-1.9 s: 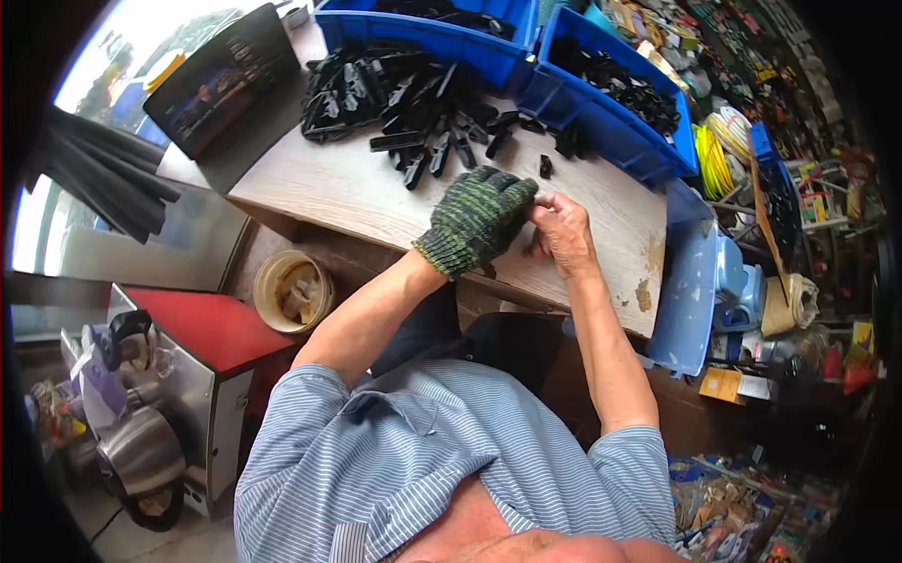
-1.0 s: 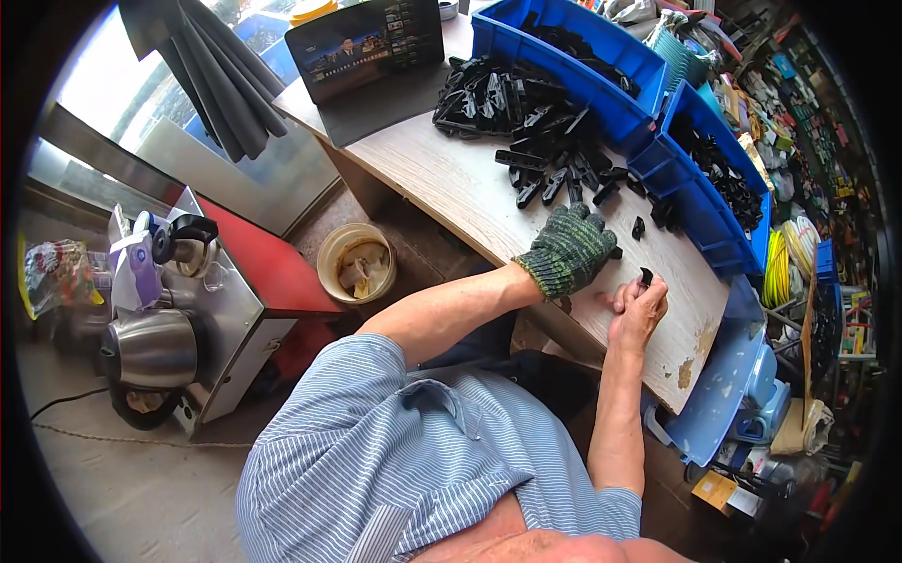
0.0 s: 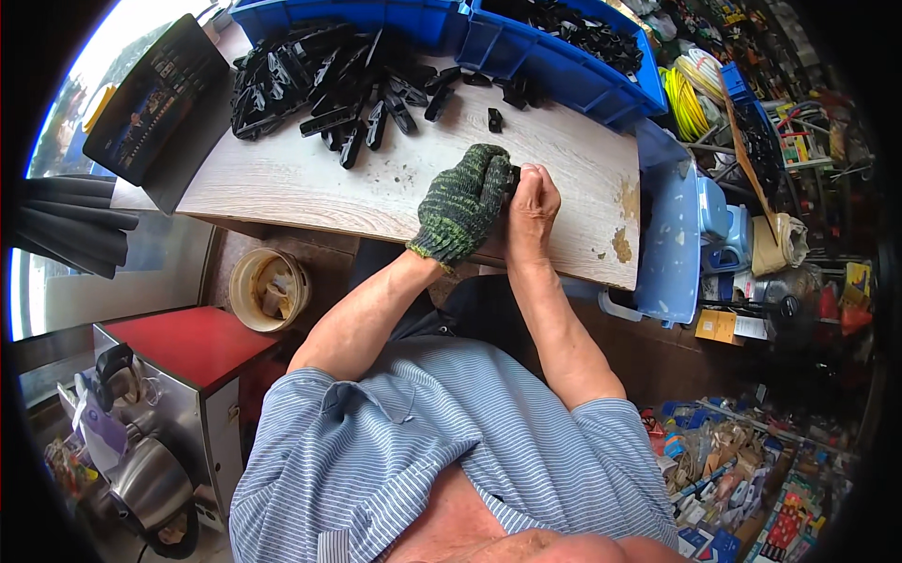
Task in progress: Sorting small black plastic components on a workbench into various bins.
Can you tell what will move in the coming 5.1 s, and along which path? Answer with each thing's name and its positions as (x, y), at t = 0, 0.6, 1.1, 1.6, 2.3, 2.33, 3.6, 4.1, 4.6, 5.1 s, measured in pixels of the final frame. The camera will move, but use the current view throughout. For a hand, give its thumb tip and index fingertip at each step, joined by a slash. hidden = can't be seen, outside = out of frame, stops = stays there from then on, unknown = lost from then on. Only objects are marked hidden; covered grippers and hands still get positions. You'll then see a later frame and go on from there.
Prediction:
black plastic clip: (510, 183) hidden hidden (650, 173) hidden hidden hidden hidden hidden hidden
small black plastic jaw piece: (495, 120) (495, 120) (495, 120) (495, 120) (493, 121) (494, 120) (514, 150) (529, 153) (526, 154) (520, 161)
black plastic clip: (438, 103) (438, 103) (438, 103) (438, 103) (464, 120) (464, 120) hidden hidden (509, 172) (510, 171)
left hand: (494, 190)/(502, 160) (504, 193)/(504, 160) (514, 178)/(511, 156) (515, 168)/(507, 145) (458, 125)/(451, 120) (459, 124)/(450, 121) (488, 147)/(472, 118) (471, 166)/(470, 148) (490, 168)/(491, 159) (490, 168)/(494, 144)
right hand: (528, 166)/(519, 184) (529, 173)/(524, 193) (526, 167)/(523, 192) (669, 169)/(658, 175) (496, 121)/(516, 132) (494, 120)/(515, 131) (526, 142)/(523, 166) (545, 143)/(534, 167) (541, 149)/(526, 162) (533, 155)/(524, 173)

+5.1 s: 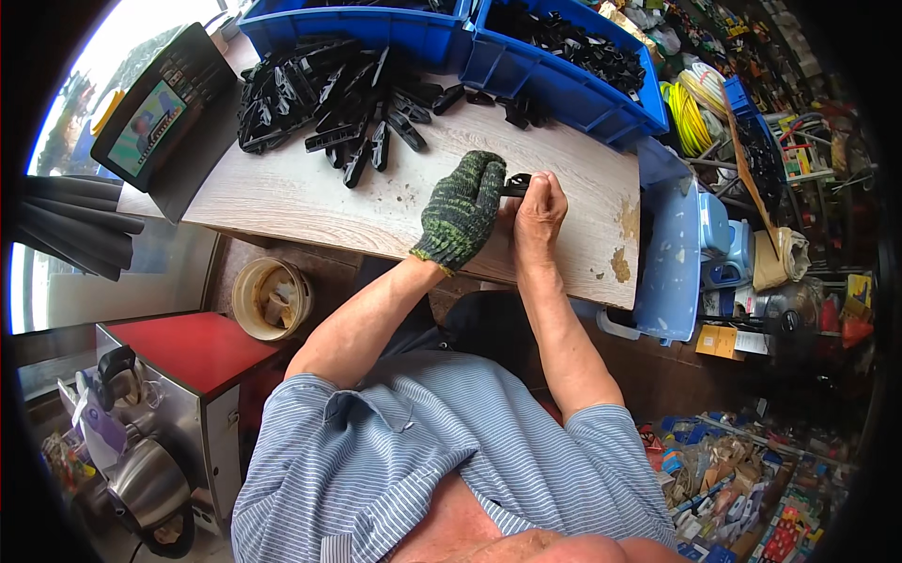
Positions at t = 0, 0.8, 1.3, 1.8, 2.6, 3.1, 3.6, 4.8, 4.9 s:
black plastic clip: (512, 190) (613, 178) hidden hidden hidden hidden hidden hidden hidden
black plastic clip: (448, 99) hidden hidden (482, 158) (474, 160) (468, 161) (493, 177) (522, 207) (521, 206)
small black plastic jaw piece: hidden hidden hidden (518, 120) (520, 154) (513, 187) (532, 187) stops
left hand: (492, 187)/(496, 163) (447, 92)/(441, 79) (475, 155)/(465, 143) (475, 164)/(475, 156) (484, 163)/(494, 131) (496, 203)/(506, 176) (481, 184)/(478, 174) (504, 198)/(508, 176) (497, 200)/(505, 175)
right hand: (535, 174)/(525, 191) (639, 176)/(621, 184) (577, 151)/(581, 161) (506, 125)/(525, 117) (514, 161)/(514, 165) (515, 182)/(504, 200) (548, 180)/(534, 194) (548, 193)/(535, 207) (547, 193)/(534, 208)

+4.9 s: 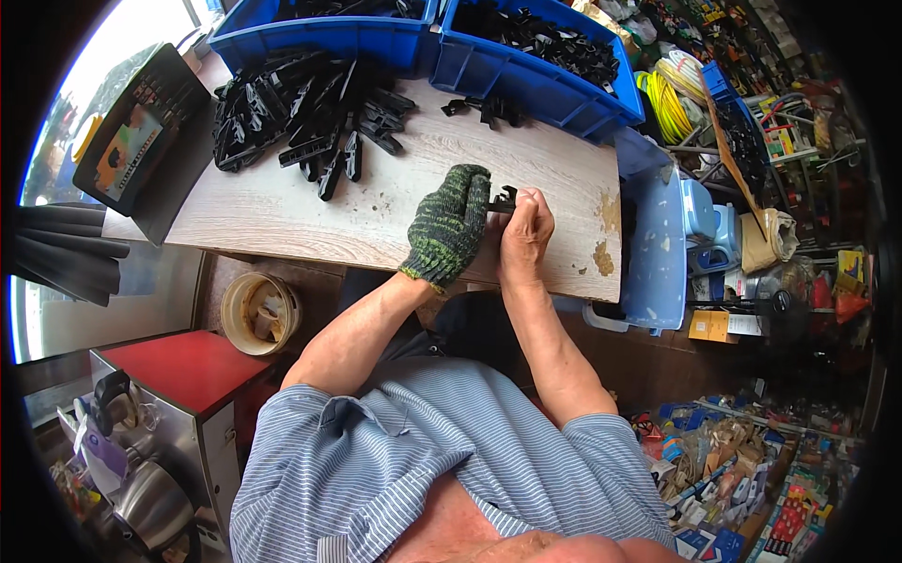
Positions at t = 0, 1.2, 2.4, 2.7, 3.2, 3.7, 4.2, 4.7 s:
black plastic clip: (499, 207) (632, 199) hidden hidden hidden hidden hidden hidden
small black plastic jaw piece: hidden hidden (515, 192) (524, 191) (542, 193) (549, 189) (550, 191) hidden
black plastic clip: (382, 138) (382, 138) (382, 138) (403, 138) (438, 141) (525, 217) (541, 205) hidden
left hand: (475, 202)/(481, 177) (471, 125)/(477, 119) (516, 176)/(515, 149) (399, 135)/(405, 112) (442, 144)/(428, 138) (524, 204)/(512, 197) (531, 202)/(515, 180) (542, 204)/(529, 184)
right hand: (524, 192)/(513, 207) (650, 195)/(638, 202) (520, 177)/(509, 188) (535, 176)/(526, 198) (552, 183)/(539, 202) (562, 181)/(539, 180) (562, 184)/(540, 188) (560, 192)/(541, 196)

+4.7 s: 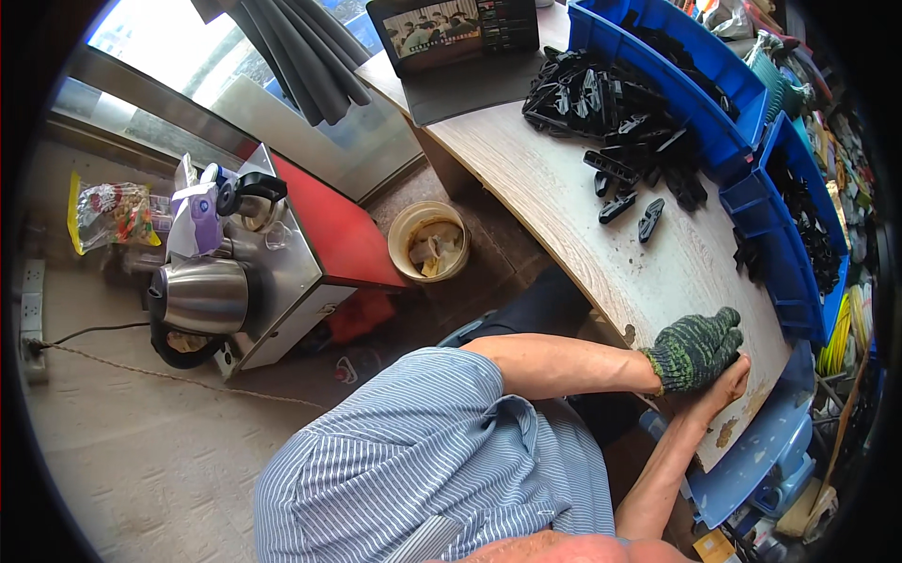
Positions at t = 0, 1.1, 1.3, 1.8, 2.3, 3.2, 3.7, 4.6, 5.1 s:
left hand: (728, 358)/(730, 334) (734, 362)/(722, 359) (718, 371)/(727, 353) (730, 346)/(730, 329) (725, 331)/(727, 318) (726, 302)/(726, 288) (718, 270)/(726, 255) (734, 319)/(742, 299) (725, 296)/(724, 283)
right hand: (743, 357)/(728, 349) (743, 362)/(729, 360) (739, 357)/(734, 347) (783, 375)/(767, 373) (752, 294)/(748, 306) (741, 284)/(733, 293) (741, 297)/(742, 298) (744, 301)/(730, 305) (732, 301)/(719, 306)

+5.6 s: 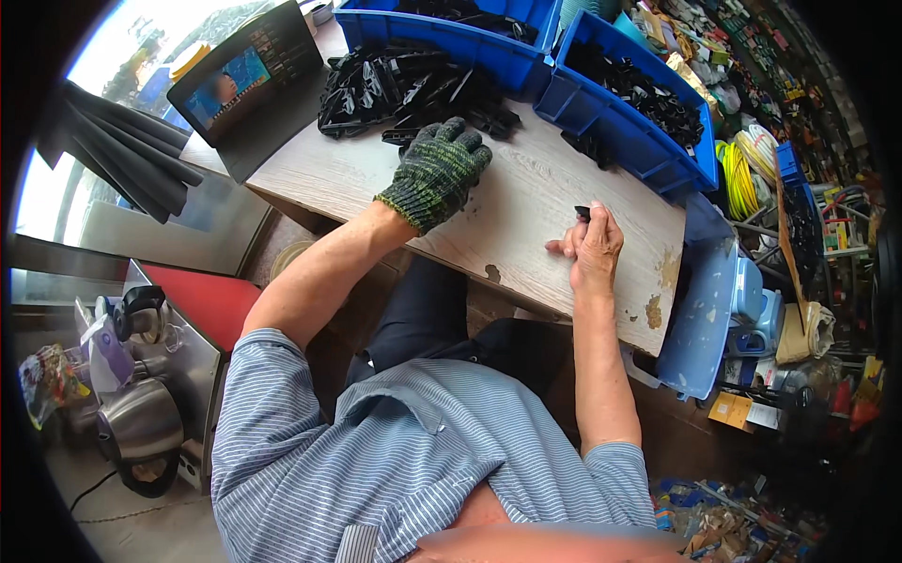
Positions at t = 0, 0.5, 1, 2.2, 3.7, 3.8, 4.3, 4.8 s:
black plastic clip: (509, 179) (549, 194) (565, 201) hidden hidden hidden hidden hidden
small black plastic jaw piece: hidden hidden hidden hidden (599, 163) (597, 166) (600, 194) (606, 199)
left hand: (465, 173)/(483, 157) (538, 193)/(549, 184) (549, 205)/(554, 192) (598, 216)/(594, 198) (598, 230)/(596, 210) (598, 230)/(596, 210) (592, 196)/(587, 185) (592, 220)/(591, 206)
right hand: (595, 201)/(583, 222) (603, 202)/(584, 220) (608, 204)/(586, 222) (608, 215)/(598, 229) (601, 158)/(602, 164) (604, 161)/(604, 167) (606, 199)/(601, 209) (609, 205)/(601, 215)

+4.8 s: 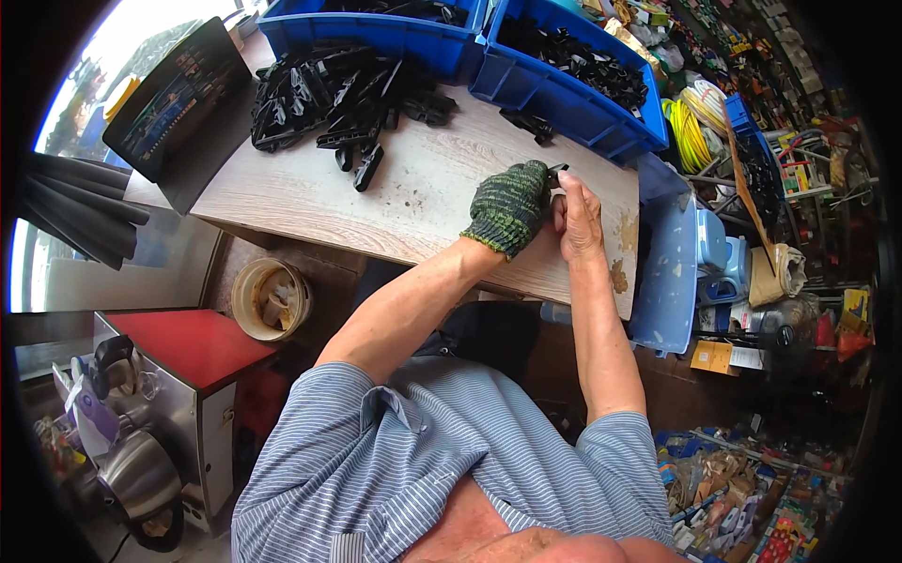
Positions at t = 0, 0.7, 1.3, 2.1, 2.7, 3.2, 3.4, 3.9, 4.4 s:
black plastic clip: (368, 167) (422, 187) (468, 206) (472, 166) (522, 204) (547, 211) (549, 212) (574, 212) (595, 213)
small black plastic jaw piece: (557, 172) (554, 193) (559, 192) (561, 196) (558, 198) (554, 203) (555, 204) hidden hidden
left hand: (544, 194)/(542, 181) (405, 170)/(386, 142) (468, 199)/(455, 180) (469, 194)/(474, 165) (509, 207)/(509, 200) (536, 201)/(534, 190) (540, 199)/(536, 187) (563, 214)/(557, 187) (372, 145)/(377, 117)
right hand: (560, 177)/(553, 188) (563, 178)/(552, 197) (570, 182)/(560, 200) (576, 187)/(561, 199) (576, 189)/(556, 199) (570, 194)/(554, 209) (574, 198)/(560, 213) (572, 200)/(566, 217) (615, 203)/(598, 211)

